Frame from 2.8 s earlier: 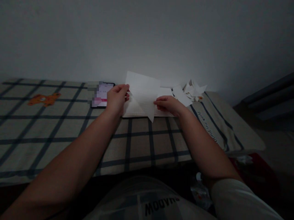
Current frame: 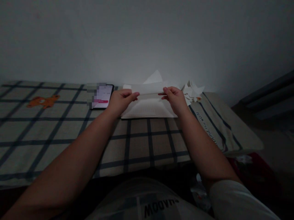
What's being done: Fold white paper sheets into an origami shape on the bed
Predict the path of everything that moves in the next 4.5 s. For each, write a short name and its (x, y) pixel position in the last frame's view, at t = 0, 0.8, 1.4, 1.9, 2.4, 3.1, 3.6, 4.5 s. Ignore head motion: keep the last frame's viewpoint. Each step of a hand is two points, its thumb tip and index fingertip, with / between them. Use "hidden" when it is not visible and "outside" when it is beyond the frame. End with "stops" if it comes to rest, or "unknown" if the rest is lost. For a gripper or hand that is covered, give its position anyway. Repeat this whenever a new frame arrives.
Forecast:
folded white paper sheet: (150, 86) (152, 90) (149, 87) (143, 86) (140, 84) (141, 85) (144, 86) (144, 86)
left hand: (138, 94)/(136, 100) (143, 101)/(141, 103) (147, 106)/(145, 105) (146, 104)/(141, 98) (144, 101)/(137, 98) (147, 103)/(140, 98) (148, 106)/(144, 103) (148, 105)/(145, 105)
right hand: (163, 87)/(163, 93) (161, 90)/(163, 88) (156, 95)/(157, 97) (149, 102)/(151, 104) (147, 105)/(149, 108) (146, 107)/(147, 111) (151, 99)/(151, 101) (147, 105)/(149, 107)

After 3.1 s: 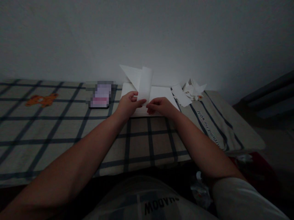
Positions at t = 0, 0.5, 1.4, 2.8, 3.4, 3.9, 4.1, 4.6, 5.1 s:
folded white paper sheet: (141, 82) (144, 84) (144, 84) (145, 89) (144, 91) (145, 92) stops
left hand: (146, 101)/(140, 97) (148, 104)/(144, 102) (148, 103)/(145, 103) (146, 101)/(142, 105) (145, 100)/(141, 105) (145, 101)/(141, 105) (146, 102)/(141, 105) (145, 100)/(140, 105) (145, 100)/(141, 103)
right hand: (146, 106)/(147, 109) (151, 97)/(151, 99) (147, 103)/(149, 105) (149, 98)/(151, 102) (152, 94)/(152, 99) (154, 93)/(153, 96) (154, 93)/(154, 96) (155, 93)/(156, 94) (155, 92)/(158, 97)

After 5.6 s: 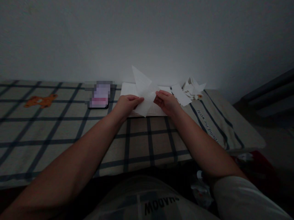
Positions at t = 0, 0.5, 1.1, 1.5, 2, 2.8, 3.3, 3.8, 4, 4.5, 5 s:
folded white paper sheet: (146, 93) (145, 96) (146, 97) (146, 97) (144, 93) (139, 89) (136, 87) (138, 87) (140, 88) (143, 92) (144, 93)
left hand: (145, 99)/(141, 103) (143, 98)/(139, 101) (143, 96)/(138, 102) (145, 102)/(138, 104) (144, 99)/(138, 103) (141, 95)/(135, 101) (137, 92)/(132, 99) (139, 93)/(134, 100) (141, 94)/(135, 101) (144, 98)/(138, 104) (144, 99)/(138, 104)
right hand: (155, 91)/(157, 94) (154, 92)/(156, 95) (154, 91)/(157, 96) (154, 91)/(156, 95) (151, 92)/(152, 100) (146, 102)/(146, 103) (144, 104)/(147, 105) (145, 106)/(147, 106) (146, 104)/(149, 105) (151, 96)/(151, 97) (151, 95)/(152, 96)

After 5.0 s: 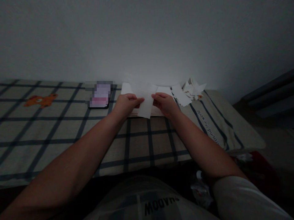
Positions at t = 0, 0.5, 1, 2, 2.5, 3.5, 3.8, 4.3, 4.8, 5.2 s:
folded white paper sheet: (144, 93) (144, 94) (145, 95) (143, 93) (141, 92) (146, 105) (144, 104) (144, 100) (145, 103) (147, 111)
left hand: (145, 99)/(138, 104) (145, 100)/(138, 104) (145, 101)/(138, 104) (144, 99)/(136, 103) (140, 96)/(135, 101) (145, 101)/(141, 97) (142, 96)/(135, 104) (135, 90)/(130, 100) (140, 94)/(137, 101) (146, 100)/(141, 109)
right hand: (152, 95)/(152, 96) (152, 94)/(154, 96) (153, 93)/(156, 95) (152, 92)/(153, 97) (153, 92)/(155, 99) (150, 99)/(149, 102) (150, 99)/(151, 103) (155, 90)/(163, 100) (159, 88)/(158, 97) (148, 99)/(150, 105)

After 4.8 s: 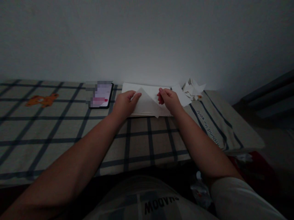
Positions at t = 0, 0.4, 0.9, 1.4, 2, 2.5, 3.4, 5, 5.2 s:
folded white paper sheet: (145, 103) (147, 111) (146, 112) (143, 103) (143, 104) (147, 115) (141, 105) (142, 106) (143, 107)
left hand: (140, 94)/(137, 101) (146, 100)/(141, 109) (144, 98)/(144, 103) (135, 92)/(135, 94) (134, 94)/(133, 95) (146, 102)/(145, 105) (136, 93)/(135, 95) (138, 95)/(136, 97) (139, 98)/(137, 98)
right hand: (159, 88)/(158, 97) (148, 100)/(150, 106) (147, 100)/(151, 106) (151, 96)/(158, 104) (154, 94)/(163, 102) (148, 102)/(148, 104) (155, 104)/(155, 105) (150, 101)/(152, 104) (150, 101)/(152, 105)

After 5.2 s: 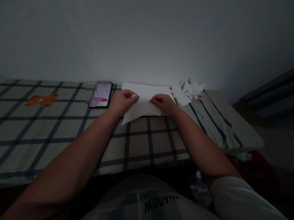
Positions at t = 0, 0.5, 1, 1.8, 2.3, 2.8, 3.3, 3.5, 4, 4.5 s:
left hand: (138, 97)/(136, 98) (136, 99)/(135, 99) (136, 100)/(135, 100) (139, 97)/(136, 103) (146, 101)/(146, 103) (144, 103)/(145, 100) (143, 99)/(144, 100) stops
right hand: (150, 101)/(151, 104) (150, 101)/(151, 104) (149, 102)/(151, 105) (155, 96)/(155, 96) (144, 106)/(145, 98) (150, 100)/(150, 102) (151, 100)/(152, 103) (154, 95)/(155, 99) stops

